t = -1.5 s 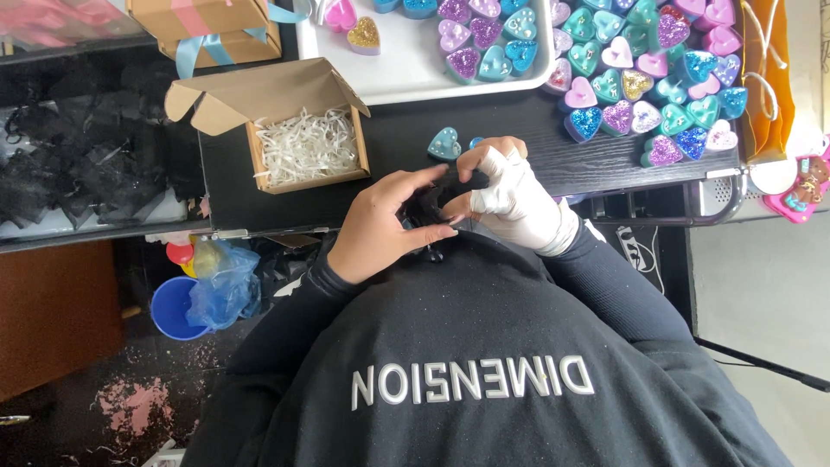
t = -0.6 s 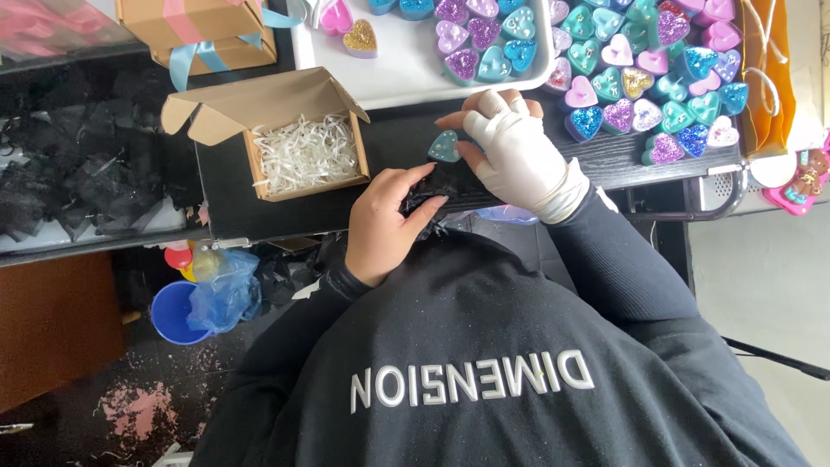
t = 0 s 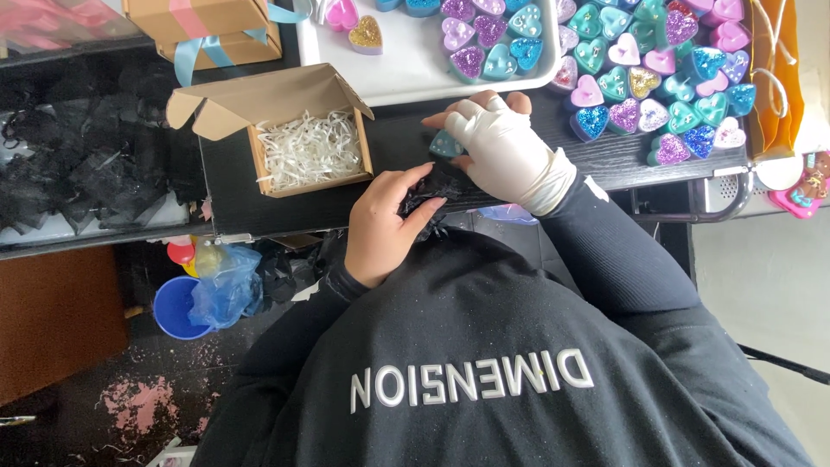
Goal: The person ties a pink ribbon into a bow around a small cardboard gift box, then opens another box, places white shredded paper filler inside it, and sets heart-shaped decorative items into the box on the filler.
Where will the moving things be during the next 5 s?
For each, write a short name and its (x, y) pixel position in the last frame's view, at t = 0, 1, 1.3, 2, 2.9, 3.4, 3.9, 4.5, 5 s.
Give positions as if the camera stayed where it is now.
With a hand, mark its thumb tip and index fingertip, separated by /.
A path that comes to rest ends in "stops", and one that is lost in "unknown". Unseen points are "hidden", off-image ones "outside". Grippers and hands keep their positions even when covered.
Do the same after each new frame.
light teal glitter heart: (446, 144) (454, 183) (445, 178) (439, 174) (454, 178) (452, 182) (453, 180) (452, 173) (456, 170)
black organza drawstring pouch: (434, 185) (440, 187) (437, 183) (435, 182) (452, 181) (451, 184) (450, 177) (450, 167) (452, 163)
left hand: (441, 203)/(430, 166) (444, 202)/(429, 152) (442, 200)/(420, 147) (437, 193)/(417, 159) (410, 188)/(408, 190) (438, 195)/(425, 193) (413, 171)/(406, 172) (386, 163)/(377, 167) (397, 172)/(390, 172)
right hand: (461, 170)/(428, 120) (470, 205)/(441, 157) (464, 216)/(431, 142) (456, 187)/(428, 144) (471, 160)/(449, 159) (469, 163)/(447, 163) (471, 157)/(448, 153) (520, 146)/(501, 134) (467, 190)/(468, 129)

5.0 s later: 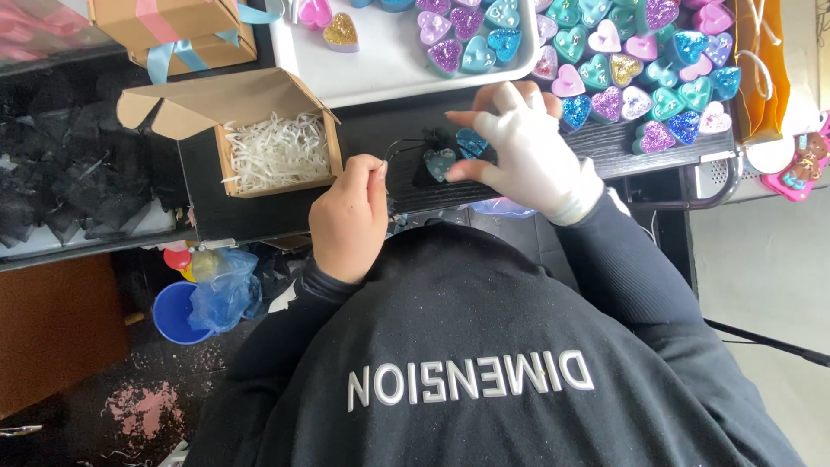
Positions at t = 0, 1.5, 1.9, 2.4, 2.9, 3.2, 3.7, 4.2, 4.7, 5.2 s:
light teal glitter heart: (440, 163) (369, 158) (371, 142) (380, 150) (374, 151) (377, 145) (371, 149) (365, 154) (372, 145) (384, 137)
black organza drawstring pouch: (437, 157) (365, 150) (368, 135) (373, 143) (368, 144) (369, 139) (366, 145) (360, 150) (362, 137) (380, 130)
black organza drawstring pouch: hidden hidden hidden hidden hidden hidden hidden hidden (324, 196) (406, 210)
open cardboard box with white shredded paper: (272, 143) (272, 143) (272, 143) (272, 143) (272, 143) (365, 128) (389, 123) stops
left hand: (383, 169)/(375, 169) (364, 196)/(349, 185) (350, 184)/(317, 159) (346, 179)/(329, 166) (363, 193)/(338, 171) (355, 185)/(312, 149) (355, 182)/(338, 159) (356, 182)/(339, 160) (353, 185)/(299, 149) (386, 193)/(308, 161)
right hand: (454, 183)/(452, 122) (368, 136)/(369, 112) (372, 122)/(373, 101) (383, 124)/(377, 106) (378, 128)/(370, 107) (379, 121)/(373, 103) (378, 129)/(364, 115) (374, 166)/(352, 135) (374, 167)/(370, 139) (434, 233)/(423, 181)

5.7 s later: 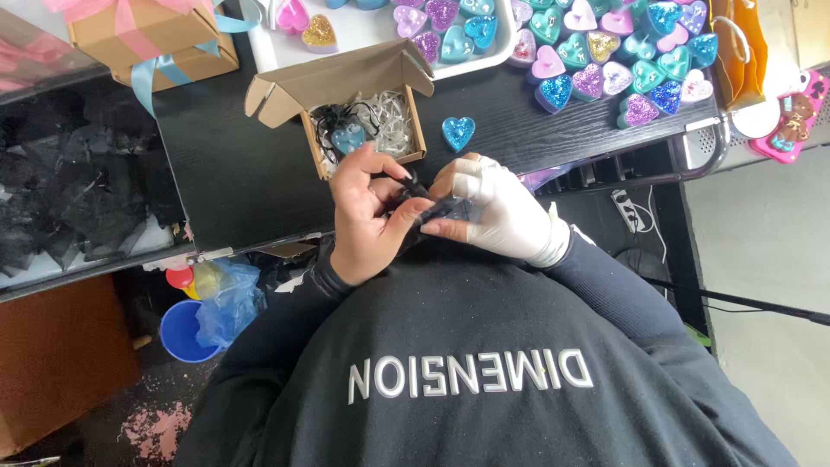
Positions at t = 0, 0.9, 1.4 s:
black organza drawstring pouch: (425, 208) (436, 198) (430, 189)
left hand: (423, 203)/(361, 144) (453, 221)/(443, 173) (439, 209)/(435, 156)
right hand: (430, 234)/(437, 200) (445, 236)/(448, 200) (469, 171)/(447, 114)

